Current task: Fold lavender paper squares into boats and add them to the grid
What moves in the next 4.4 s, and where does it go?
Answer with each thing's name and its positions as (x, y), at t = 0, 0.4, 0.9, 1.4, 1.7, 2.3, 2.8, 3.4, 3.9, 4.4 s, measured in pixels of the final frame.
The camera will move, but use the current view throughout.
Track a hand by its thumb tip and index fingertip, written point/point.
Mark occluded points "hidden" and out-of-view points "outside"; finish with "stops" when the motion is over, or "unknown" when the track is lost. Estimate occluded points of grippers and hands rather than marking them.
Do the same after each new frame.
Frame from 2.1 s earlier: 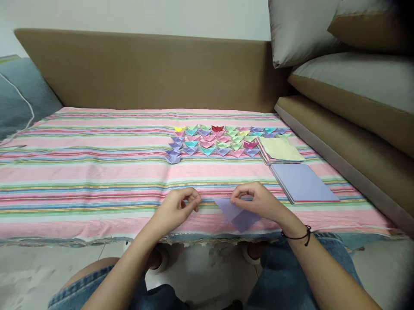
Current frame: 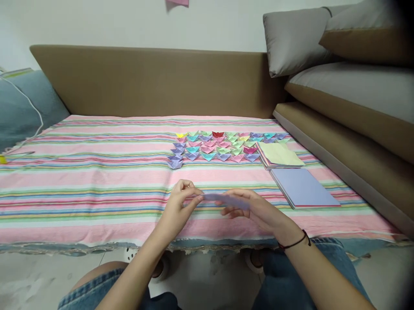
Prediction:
folded lavender paper: (225, 201) (219, 228) (220, 228) (223, 217) (213, 220) (215, 210) (219, 208) (220, 201) stops
left hand: (202, 195)/(205, 197) (209, 217)/(210, 223) (213, 213)/(214, 218) (204, 202)/(203, 208) (200, 188)/(201, 182) (213, 237)/(218, 209) (213, 226)/(218, 219) (214, 208)/(214, 202) (228, 231)/(224, 210) (229, 230)/(224, 208)
right hand: (231, 195)/(221, 198) (217, 215)/(219, 220) (218, 215)/(214, 221) (225, 206)/(224, 212) (221, 211)/(222, 213) (225, 207)/(224, 203) (231, 209)/(222, 209) (226, 211)/(227, 216) (227, 209)/(225, 209) (229, 206)/(224, 208)

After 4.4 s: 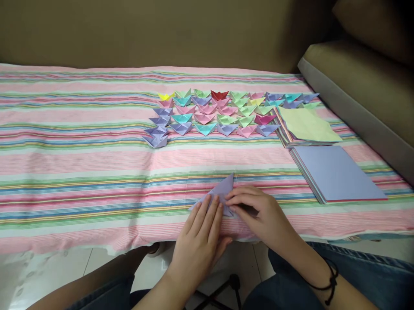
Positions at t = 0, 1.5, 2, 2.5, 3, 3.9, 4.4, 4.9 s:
folded lavender paper: (221, 193) (222, 199) (221, 199) (216, 203) (215, 204) (230, 228) (227, 236) (219, 244)
left hand: (230, 234)/(225, 205) (225, 237)/(228, 211) (223, 238)/(225, 213) (197, 231)/(194, 212) (197, 219)/(204, 207) (219, 222)/(213, 227) (219, 223)/(216, 222) (219, 218)/(216, 220)
right hand: (232, 204)/(225, 207) (231, 209)/(216, 196) (231, 209)/(211, 193) (230, 212)/(210, 195) (230, 213)/(212, 196) (230, 210)/(232, 212) (221, 216)/(221, 217) (217, 219)/(215, 223)

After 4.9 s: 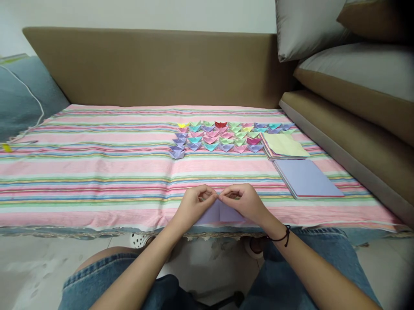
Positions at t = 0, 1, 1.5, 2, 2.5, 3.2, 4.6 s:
folded lavender paper: (220, 213) (222, 211) (221, 212) (231, 195) (230, 192) (220, 193) (222, 202)
left hand: (220, 196)/(218, 199) (215, 194)/(215, 200) (213, 197)/(214, 202) (206, 188)/(207, 194) (203, 180)/(203, 187) (219, 193)/(217, 176) (214, 198)/(222, 184)
right hand: (219, 197)/(218, 202) (220, 196)/(221, 199) (220, 196)/(219, 199) (237, 182)/(237, 184) (240, 180)/(242, 183) (226, 186)/(226, 182) (225, 190)/(216, 187)

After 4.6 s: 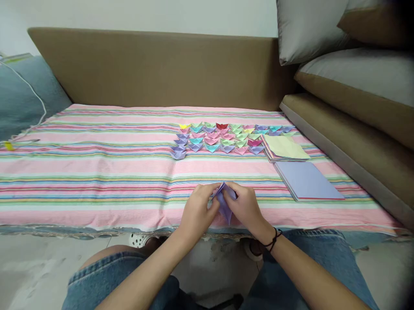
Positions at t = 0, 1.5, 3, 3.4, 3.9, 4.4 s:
folded lavender paper: (223, 202) (212, 195) (215, 186) (221, 198) (224, 204) (225, 209)
left hand: (215, 199)/(223, 185) (215, 192)/(204, 179) (210, 186)/(207, 188) (216, 191)/(214, 195) (220, 195)/(218, 193) (220, 194)/(219, 198)
right hand: (226, 191)/(217, 188) (222, 193)/(224, 175) (232, 186)/(241, 167) (226, 193)/(231, 171) stops

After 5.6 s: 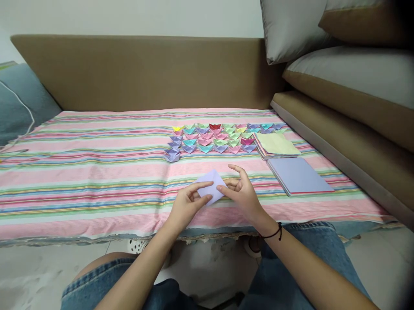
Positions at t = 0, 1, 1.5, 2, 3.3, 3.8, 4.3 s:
folded lavender paper: (212, 187) (215, 190) (214, 187) (218, 189) (217, 209) (215, 202) (215, 203)
left hand: (214, 196)/(213, 184) (218, 203)/(215, 183) (217, 200)/(213, 180) (215, 201)/(206, 178) (215, 202)/(209, 189) (206, 200)/(210, 199) (206, 204)/(213, 190)
right hand: (219, 187)/(227, 167) (214, 196)/(222, 177) (221, 193)/(226, 172) (218, 199)/(224, 177) (223, 197)/(223, 176) (218, 194)/(218, 190) (218, 193)/(211, 190)

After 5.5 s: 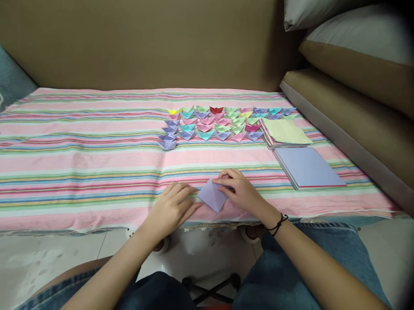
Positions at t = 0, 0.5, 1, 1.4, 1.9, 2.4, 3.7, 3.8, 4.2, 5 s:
left hand: (199, 206)/(198, 205) (217, 214)/(221, 199) (215, 206)/(219, 200) (217, 210)/(220, 202) (216, 209)/(217, 209) (213, 197)/(214, 196) (227, 222)/(219, 192) stops
right hand: (220, 186)/(210, 182) (224, 187)/(214, 187) (241, 193)/(228, 192) (222, 203)/(218, 199) (221, 204)/(218, 199) (221, 202)/(219, 198) (220, 185)/(225, 191) (221, 185)/(225, 190) stops

